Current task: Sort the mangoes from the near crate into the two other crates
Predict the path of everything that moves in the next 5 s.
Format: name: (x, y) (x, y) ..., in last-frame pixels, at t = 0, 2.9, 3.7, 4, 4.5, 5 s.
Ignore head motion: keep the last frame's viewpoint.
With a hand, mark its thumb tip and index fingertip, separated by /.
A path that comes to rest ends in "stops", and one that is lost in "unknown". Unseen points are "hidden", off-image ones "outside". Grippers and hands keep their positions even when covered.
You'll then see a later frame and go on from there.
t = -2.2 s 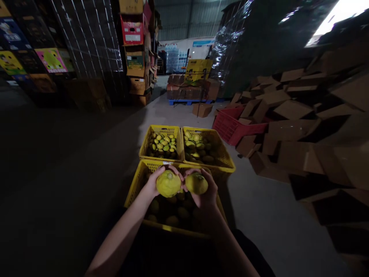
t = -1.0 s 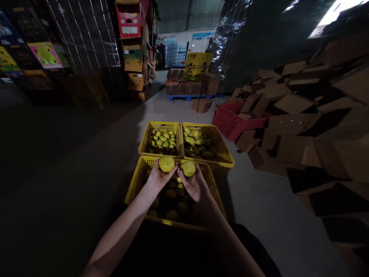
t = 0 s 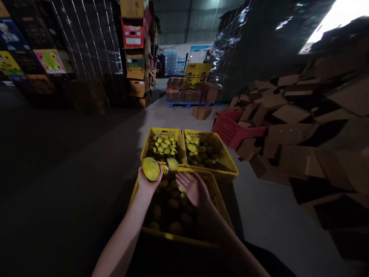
large green mango: hidden hidden (215, 192) (213, 193) (203, 187) (202, 182)
left hand: (146, 164)/(150, 159) (177, 190)/(174, 187) (155, 195)/(153, 191) (149, 190)/(151, 183) (153, 191)/(152, 187) (179, 168)/(173, 158)
right hand: (190, 176)/(187, 175) (219, 181)/(218, 180) (216, 180)/(213, 179) (214, 183)/(209, 181) (209, 181)/(204, 180) (213, 181)/(212, 179)

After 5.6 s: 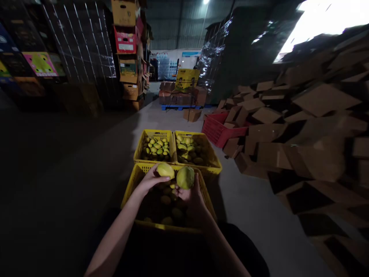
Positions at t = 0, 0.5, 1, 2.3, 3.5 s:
large green mango: (186, 178) (186, 181) (187, 183) (189, 172) (177, 185)
small yellow mango: (165, 172) (171, 174) (171, 177) (172, 168) (164, 176)
left hand: (171, 179)/(169, 168) (170, 174)/(171, 172) (168, 167)/(174, 180) (166, 171)/(166, 164) (160, 165)/(165, 161)

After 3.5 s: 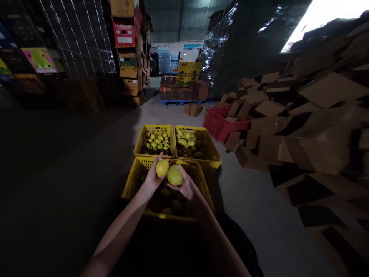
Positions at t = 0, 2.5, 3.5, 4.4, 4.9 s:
large green mango: (175, 175) (198, 185) (196, 151) hidden hidden
left hand: (159, 157)/(164, 153) (151, 162)/(154, 161) (155, 161)/(159, 161) (160, 158)/(166, 159) (161, 159)/(168, 160)
right hand: (179, 167)/(173, 169) (202, 178)/(198, 178) (205, 168)/(205, 169) unknown

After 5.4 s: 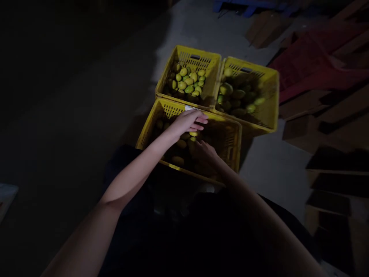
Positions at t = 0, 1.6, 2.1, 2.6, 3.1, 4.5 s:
large yellow-green mango: hidden (258, 133) (260, 138) (236, 137) (246, 134) (233, 134)
small yellow mango: hidden hidden (217, 124) (209, 120) (220, 119) (201, 116)
left hand: (202, 114)/(208, 118) (183, 143)/(179, 141) (216, 106)/(219, 126) (210, 105)/(208, 123) (224, 123)/(221, 113) (195, 107)/(207, 112)
right hand: (194, 156)/(194, 145) (285, 122)/(255, 123) (295, 127)/(266, 129) (248, 124)/(236, 120) (267, 125)/(251, 119) (244, 123)/(235, 123)

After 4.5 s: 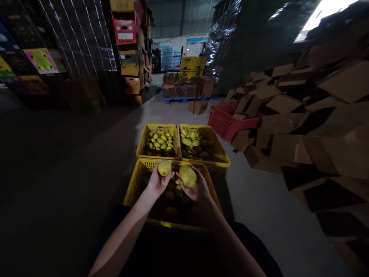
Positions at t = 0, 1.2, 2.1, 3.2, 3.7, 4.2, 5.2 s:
large yellow-green mango: (187, 176) (188, 166) (187, 166) (187, 170) (188, 170) (188, 167) (180, 171)
left hand: (158, 162)/(168, 164) (173, 169)/(161, 160) (164, 163)/(164, 161) (167, 163)/(164, 162) (173, 168)/(165, 157) (172, 171)/(163, 158) (168, 164)/(166, 162)
right hand: (190, 167)/(185, 168) (179, 174)/(189, 163) (184, 176)/(188, 162) (179, 173)/(189, 167) (178, 173)/(194, 167) (181, 173)/(191, 163) (187, 167)/(182, 164)

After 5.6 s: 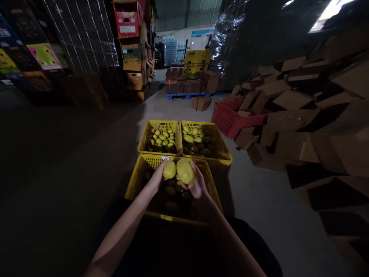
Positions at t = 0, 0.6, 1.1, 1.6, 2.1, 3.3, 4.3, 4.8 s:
large yellow-green mango: (185, 171) (186, 173) (193, 186) (187, 172) (186, 170) (184, 175) (207, 178) (190, 184)
small yellow mango: (170, 170) (163, 170) (164, 182) (161, 170) (163, 166) (159, 167) (174, 166) hidden
left hand: (167, 159)/(172, 162) (164, 159)/(169, 163) (170, 168)/(173, 180) (159, 160)/(167, 162) (158, 160)/(166, 161) (157, 164)/(163, 160) (163, 167)/(170, 169) (162, 169)/(167, 167)
right hand: (191, 160)/(183, 167) (190, 161)/(180, 165) (197, 172)/(184, 179) (190, 161)/(181, 163) (192, 163)/(183, 162) (185, 170)/(180, 168) (208, 173)/(204, 168) (192, 178)/(188, 178)

